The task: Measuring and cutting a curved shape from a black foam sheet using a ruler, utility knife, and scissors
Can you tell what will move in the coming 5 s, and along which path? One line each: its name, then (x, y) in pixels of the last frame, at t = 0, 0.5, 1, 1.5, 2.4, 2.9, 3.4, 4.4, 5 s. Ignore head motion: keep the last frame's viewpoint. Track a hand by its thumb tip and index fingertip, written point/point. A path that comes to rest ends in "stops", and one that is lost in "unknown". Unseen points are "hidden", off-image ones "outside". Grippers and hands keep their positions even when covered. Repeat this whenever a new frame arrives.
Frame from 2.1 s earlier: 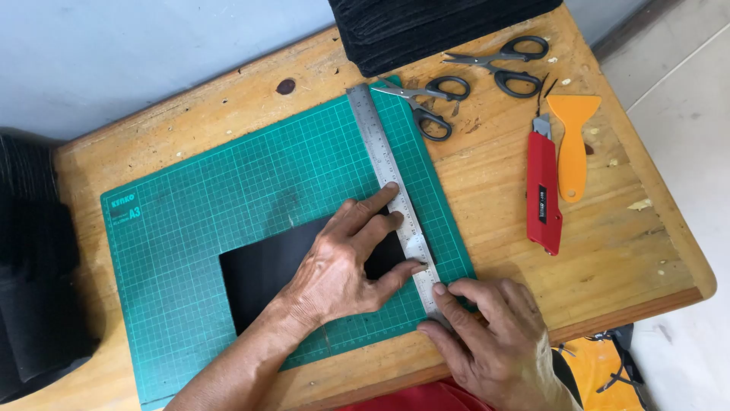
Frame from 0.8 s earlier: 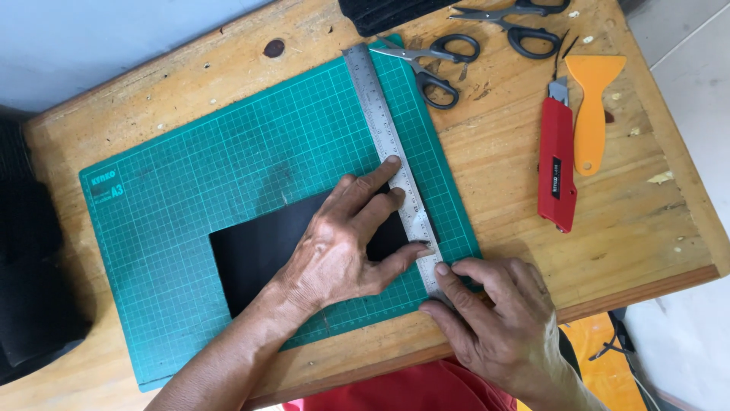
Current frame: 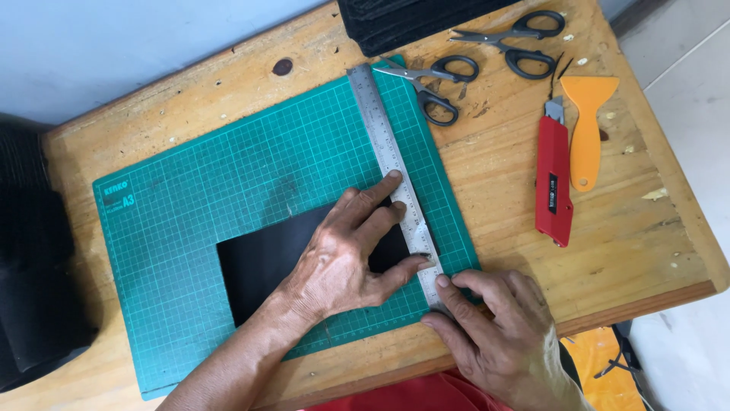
red utility knife: (553, 176) (553, 176) (553, 176) (553, 176) (553, 176) (553, 176) (553, 176) (550, 187) (477, 251)
left hand: (425, 264)/(404, 213) (423, 266)/(404, 212) (424, 265)/(403, 212) (424, 265)/(405, 212) (425, 265)/(404, 212) (426, 265)/(404, 214) (424, 265)/(405, 213) (430, 266)/(406, 217) (430, 268)/(402, 231)
right hand: (424, 314)/(437, 281) (423, 315)/(439, 282) (420, 315)/(438, 283) (421, 314)/(439, 283) (421, 315)/(439, 283) (420, 320)/(439, 282) (430, 316)/(440, 300) (598, 190)/(521, 188) (446, 241)/(447, 200)

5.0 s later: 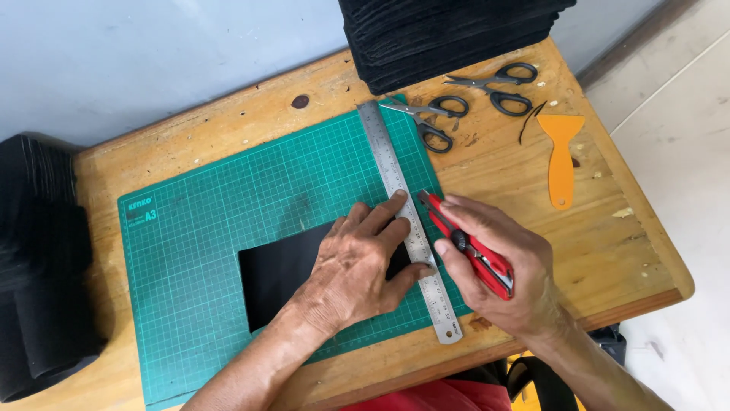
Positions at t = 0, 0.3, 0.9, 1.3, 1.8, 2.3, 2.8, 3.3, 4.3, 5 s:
red utility knife: (468, 245) (457, 246) (449, 277) (454, 305) (463, 349) (449, 259) (435, 251) (446, 299) (459, 329) (480, 330)
right hand: (442, 243)/(441, 207) (431, 242)/(434, 215) (429, 278)/(431, 247) (435, 303)/(439, 271) (449, 345)/(447, 311) (429, 259)/(434, 224) (419, 251)/(422, 217) (433, 299)/(437, 265) (445, 323)/(459, 288) (458, 320)/(480, 283)

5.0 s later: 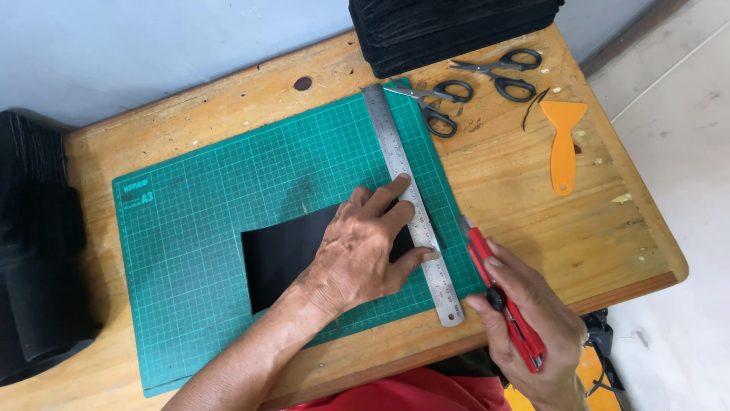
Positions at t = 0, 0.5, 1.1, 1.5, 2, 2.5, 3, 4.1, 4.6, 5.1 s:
black foam sheet: (307, 250) (296, 256) (294, 260) (269, 285) (270, 260) (272, 261) (263, 255) (220, 241) (190, 246) (245, 260)
steel ruler: (413, 204) (411, 209) (379, 187) (344, 194) (331, 172) (318, 179) stops
red utility knife: (503, 297) (505, 214) (473, 225) stops
black-handled scissors: (431, 102) (431, 102) (431, 102) (431, 102) (431, 102) (431, 102) (431, 102) (434, 120) (441, 126) (328, 185)
left hand: (431, 257)/(407, 221) (415, 264)/(401, 186) (375, 267)/(362, 201) (342, 273)/(342, 217) (305, 195)/(310, 201) (311, 191)/(319, 205) (302, 173)/(288, 198) (249, 178)/(250, 157) (235, 182)/(206, 156) (295, 184)/(298, 159)
right hand: (466, 300)/(490, 262) (537, 240)/(486, 200) (442, 214)/(442, 203) (387, 214)/(383, 191) (325, 197)/(323, 187) (363, 175)/(348, 184) (465, 107)/(467, 102) (431, 141)/(454, 110) (435, 151)/(461, 119) (341, 206)/(327, 185)

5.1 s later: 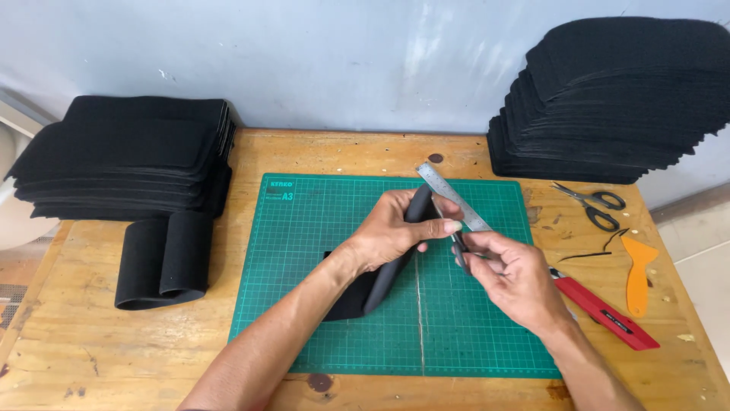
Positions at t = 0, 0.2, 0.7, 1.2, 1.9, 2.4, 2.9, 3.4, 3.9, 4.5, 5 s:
black foam sheet: (386, 274) (391, 270) (385, 268) (384, 276) (421, 260) (410, 213) (399, 188) (402, 191) (403, 192) (407, 195) (407, 196)
black-handled scissors: (456, 240) (449, 252) (446, 251) (519, 232) (499, 224) (515, 221) (467, 243) stops
left hand: (462, 229)/(457, 212) (459, 231)/(455, 219) (461, 239)/(458, 228) (455, 263)/(460, 191) (457, 244)/(455, 246) (443, 218)/(443, 204) (436, 196)/(443, 160) (438, 199)/(440, 167) (439, 197)/(442, 164) (444, 204)/(433, 193) (445, 209)/(446, 176)
right hand: (464, 259)/(456, 239) (448, 270)/(452, 255) (450, 272)/(452, 257) (526, 275)/(469, 226) (471, 234)/(490, 218) (516, 236)/(491, 243) (463, 268)/(460, 280) (459, 268)/(462, 283) (457, 265)/(465, 284) (459, 269)/(458, 280) (460, 260)/(468, 285)

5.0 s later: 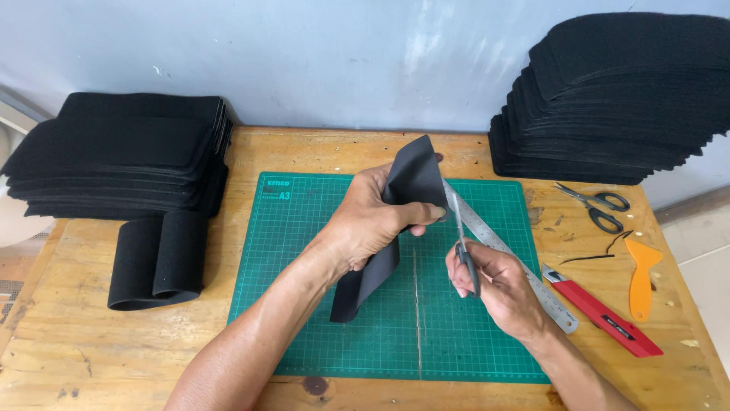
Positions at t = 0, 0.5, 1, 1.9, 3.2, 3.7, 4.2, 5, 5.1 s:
left hand: (443, 212)/(445, 178) (443, 217)/(443, 197) (444, 218)/(442, 199) (441, 202)/(441, 177) (441, 203)/(439, 186) (441, 207)/(439, 190) (440, 203)/(445, 195) (445, 212)/(450, 209) (447, 213)/(452, 210)
right hand: (458, 264)/(466, 289) (453, 274)/(457, 291) (460, 273)/(457, 289) (457, 273)/(450, 289) (452, 274)/(458, 298) (454, 274)/(458, 299) (464, 273)/(463, 289) stops

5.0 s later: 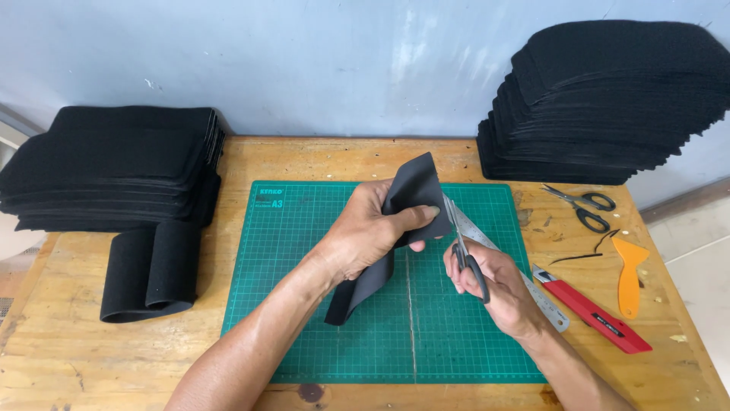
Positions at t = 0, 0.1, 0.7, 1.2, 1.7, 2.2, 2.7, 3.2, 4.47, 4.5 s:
black foam sheet: (404, 208) (404, 209) (412, 220) (410, 254) (393, 235) (393, 240) (397, 246) (399, 248) (408, 250) (408, 251)
black-handled scissors: (462, 248) (458, 247) (490, 234) (491, 232) (456, 252) (454, 250) (459, 253) (462, 257) stops
left hand: (434, 215)/(439, 212) (435, 216)/(440, 213) (447, 227)/(452, 219) (447, 230)/(436, 215) (419, 203)/(405, 189) (419, 206)/(409, 198) (426, 210)/(415, 200) (429, 212)/(418, 203) (442, 209)/(434, 215) (442, 208)/(435, 214)
right hand: (457, 270)/(457, 286) (453, 273)/(455, 291) (484, 258)/(461, 255) (465, 260)/(476, 240) (452, 277)/(452, 286) (446, 275)/(454, 290) (448, 277)/(454, 292) (451, 274)/(452, 288) (452, 272)/(460, 292) (451, 273)/(459, 293)

